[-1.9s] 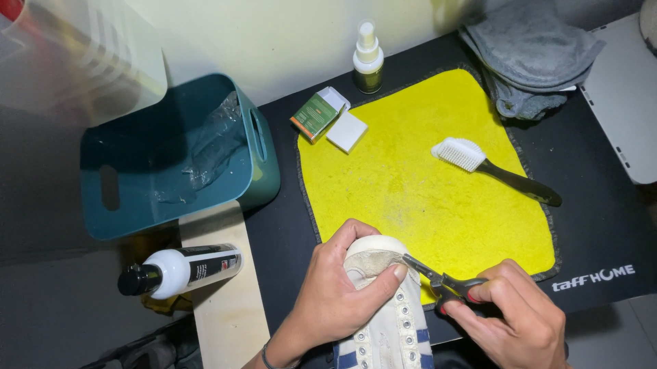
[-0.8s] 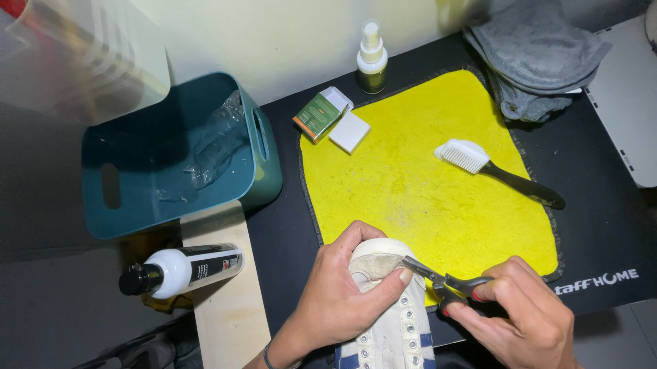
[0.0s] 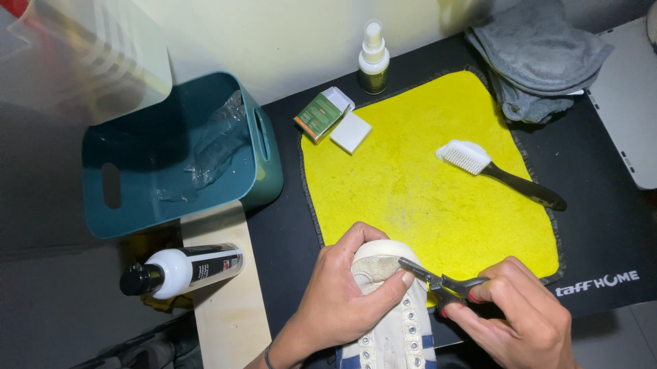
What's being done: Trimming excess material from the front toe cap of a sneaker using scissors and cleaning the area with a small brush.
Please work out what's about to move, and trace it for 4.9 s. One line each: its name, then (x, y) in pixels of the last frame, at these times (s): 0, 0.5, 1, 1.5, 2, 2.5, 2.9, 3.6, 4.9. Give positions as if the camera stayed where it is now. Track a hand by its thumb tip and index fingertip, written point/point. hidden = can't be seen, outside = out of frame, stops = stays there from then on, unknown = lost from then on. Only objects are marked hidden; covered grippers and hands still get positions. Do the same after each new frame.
white sneaker with blue stripes: (389, 325) (382, 327) (373, 321) (371, 317) (366, 316) (367, 322) (370, 325) (376, 327) (377, 328)
small scissors with black and red handles: (438, 282) (450, 257) (449, 256) (450, 280) (436, 296) (426, 301) (426, 300) (427, 301) (434, 298)
left hand: (413, 277)/(393, 253) (404, 274)/(384, 252) (388, 253)/(377, 246) (401, 279)/(377, 249) (391, 275)/(379, 248) (390, 279)/(380, 253) (390, 283)/(382, 254) (395, 285)/(386, 256) (395, 286)/(384, 258)
right hand: (441, 305)/(474, 302) (449, 291)/(479, 283) (444, 295)/(477, 286) (444, 318)/(482, 302) (439, 317)/(473, 319) (433, 330)/(460, 320) (433, 328)/(458, 322) (431, 331)/(458, 321) (442, 321)/(475, 320)

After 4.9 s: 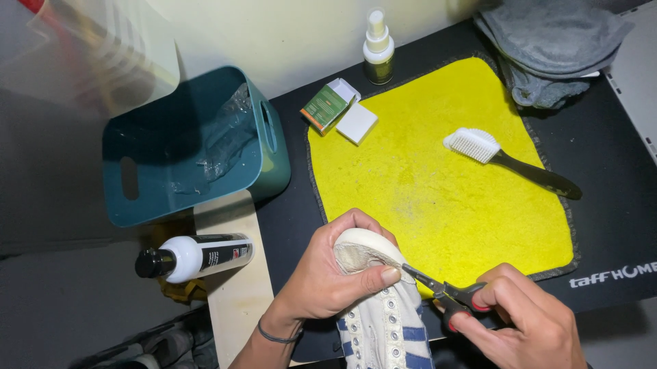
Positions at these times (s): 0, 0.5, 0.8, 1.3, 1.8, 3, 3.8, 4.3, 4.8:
small scissors with black and red handles: (440, 289) (443, 286) (440, 282) (441, 280) (440, 279) (438, 278) (445, 269) (468, 223) (471, 218)
left hand: (397, 273)/(387, 246) (399, 271)/(387, 245) (398, 271)/(386, 243) (400, 270)/(387, 244) (400, 270)/(386, 242) (401, 271)/(385, 244) (396, 273)/(379, 244) (384, 244)/(374, 242) (350, 209)/(371, 245)
right hand: (448, 312)/(482, 312) (449, 304)/(486, 308) (446, 304)/(481, 307) (448, 297)/(482, 300) (445, 301)/(481, 301) (447, 300)/(479, 296) (441, 296)/(485, 273) (484, 258)/(506, 252) (499, 244)/(514, 233)

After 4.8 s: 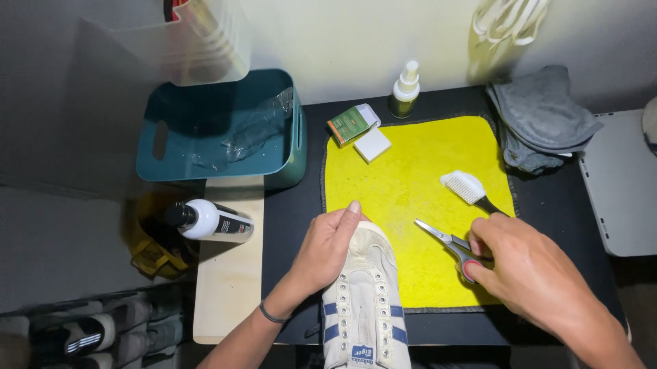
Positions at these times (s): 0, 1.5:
white sneaker with blue stripes: (363, 297) (351, 288)
left hand: (360, 209)/(368, 243) (341, 332)/(326, 293)
right hand: (469, 268)/(483, 261) (404, 215)/(377, 212)

